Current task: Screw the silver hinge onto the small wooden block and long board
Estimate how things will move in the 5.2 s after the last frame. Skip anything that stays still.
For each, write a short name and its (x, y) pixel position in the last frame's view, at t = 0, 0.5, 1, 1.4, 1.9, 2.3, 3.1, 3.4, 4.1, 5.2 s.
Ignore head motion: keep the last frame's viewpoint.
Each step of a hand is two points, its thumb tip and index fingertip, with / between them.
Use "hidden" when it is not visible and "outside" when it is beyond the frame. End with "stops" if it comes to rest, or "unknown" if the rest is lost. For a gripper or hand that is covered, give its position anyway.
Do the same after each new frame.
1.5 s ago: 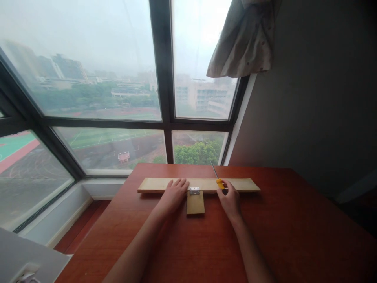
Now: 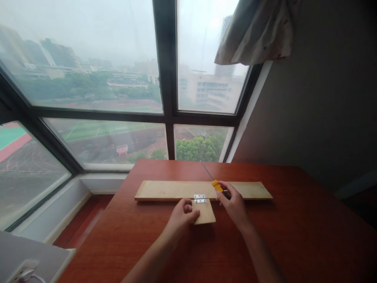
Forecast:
yellow and black screwdriver: (217, 186) (210, 179) (211, 181) (206, 183) (205, 183) (204, 184) (206, 182) (205, 182) (205, 183) (216, 183)
left hand: (203, 211)/(195, 206) (204, 217)/(201, 203) stops
right hand: (218, 191)/(217, 184) (213, 181)/(209, 175) (208, 171)/(211, 163) (202, 172)/(205, 165) (200, 174)/(203, 169) (199, 175)/(202, 169) (205, 170)/(205, 158) (209, 176)/(203, 157) (206, 175)/(201, 160) (221, 172)/(216, 162)

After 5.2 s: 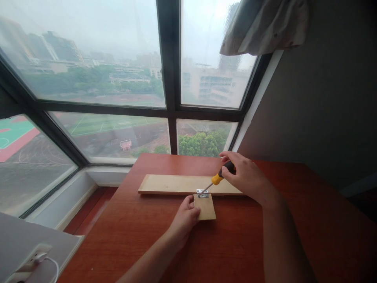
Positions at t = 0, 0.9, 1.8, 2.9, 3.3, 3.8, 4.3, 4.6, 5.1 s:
yellow and black screwdriver: (219, 178) (220, 179) (209, 178) stops
right hand: (225, 167)/(219, 157) (225, 167)/(220, 163) (206, 173)/(207, 159) (207, 167)/(209, 165) (207, 168)/(210, 162) (207, 169)/(210, 163) (211, 168)/(213, 164) (214, 169)/(211, 163) (212, 170)/(208, 159)

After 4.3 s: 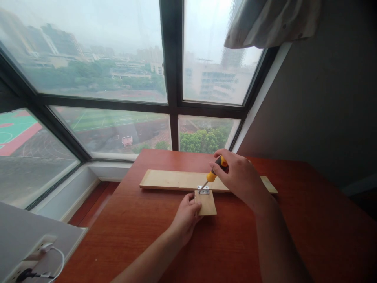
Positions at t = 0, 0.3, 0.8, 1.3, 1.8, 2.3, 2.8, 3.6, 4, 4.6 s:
yellow and black screwdriver: (213, 175) (212, 176) (211, 176) (212, 177) (213, 178) (217, 177) (218, 178) (221, 179) stops
right hand: (213, 164)/(215, 160) (216, 166)/(213, 159) (214, 166)/(210, 155) (217, 167)/(213, 157) (219, 167)/(216, 161) (223, 165)/(220, 164) (224, 167)/(220, 166) (227, 169)/(223, 165) (228, 170)/(223, 166) (231, 177)/(222, 163)

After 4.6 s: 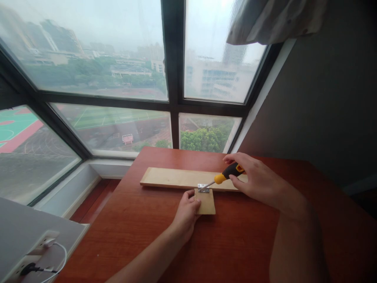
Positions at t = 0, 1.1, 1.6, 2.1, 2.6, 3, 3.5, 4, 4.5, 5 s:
yellow and black screwdriver: (223, 176) (223, 175) (221, 177) (217, 176) (214, 176) (209, 178) (212, 179) (215, 182) stops
right hand: (232, 175)/(223, 161) (232, 173)/(225, 162) (227, 171)/(222, 162) (225, 174)/(218, 162) (213, 175)/(212, 165) (215, 183)/(202, 168) (215, 180)/(208, 164) (218, 182)/(215, 169) (220, 184)/(218, 168) (219, 184)/(220, 170)

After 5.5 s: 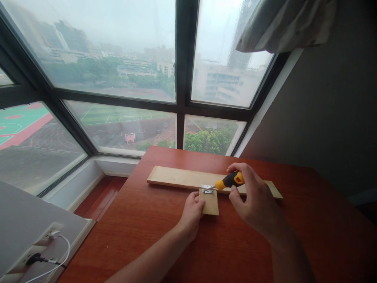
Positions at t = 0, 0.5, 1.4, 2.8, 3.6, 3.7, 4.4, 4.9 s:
yellow and black screwdriver: (224, 182) (226, 181) (228, 182) (231, 183) stops
right hand: (232, 185)/(230, 172) (232, 181)/(230, 167) (236, 182)/(233, 168) (238, 180)/(239, 167) (243, 182)/(241, 167) (242, 176)/(244, 168) (244, 180)/(246, 163) (243, 179)/(241, 164)

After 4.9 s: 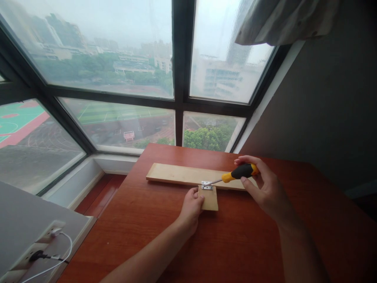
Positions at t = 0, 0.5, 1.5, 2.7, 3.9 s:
yellow and black screwdriver: (230, 176) (226, 174) (223, 173) (225, 171) (225, 169)
right hand: (241, 175)/(240, 160) (234, 170)/(233, 152) (228, 164)/(227, 153) (227, 160)/(234, 148) (234, 158)/(228, 141)

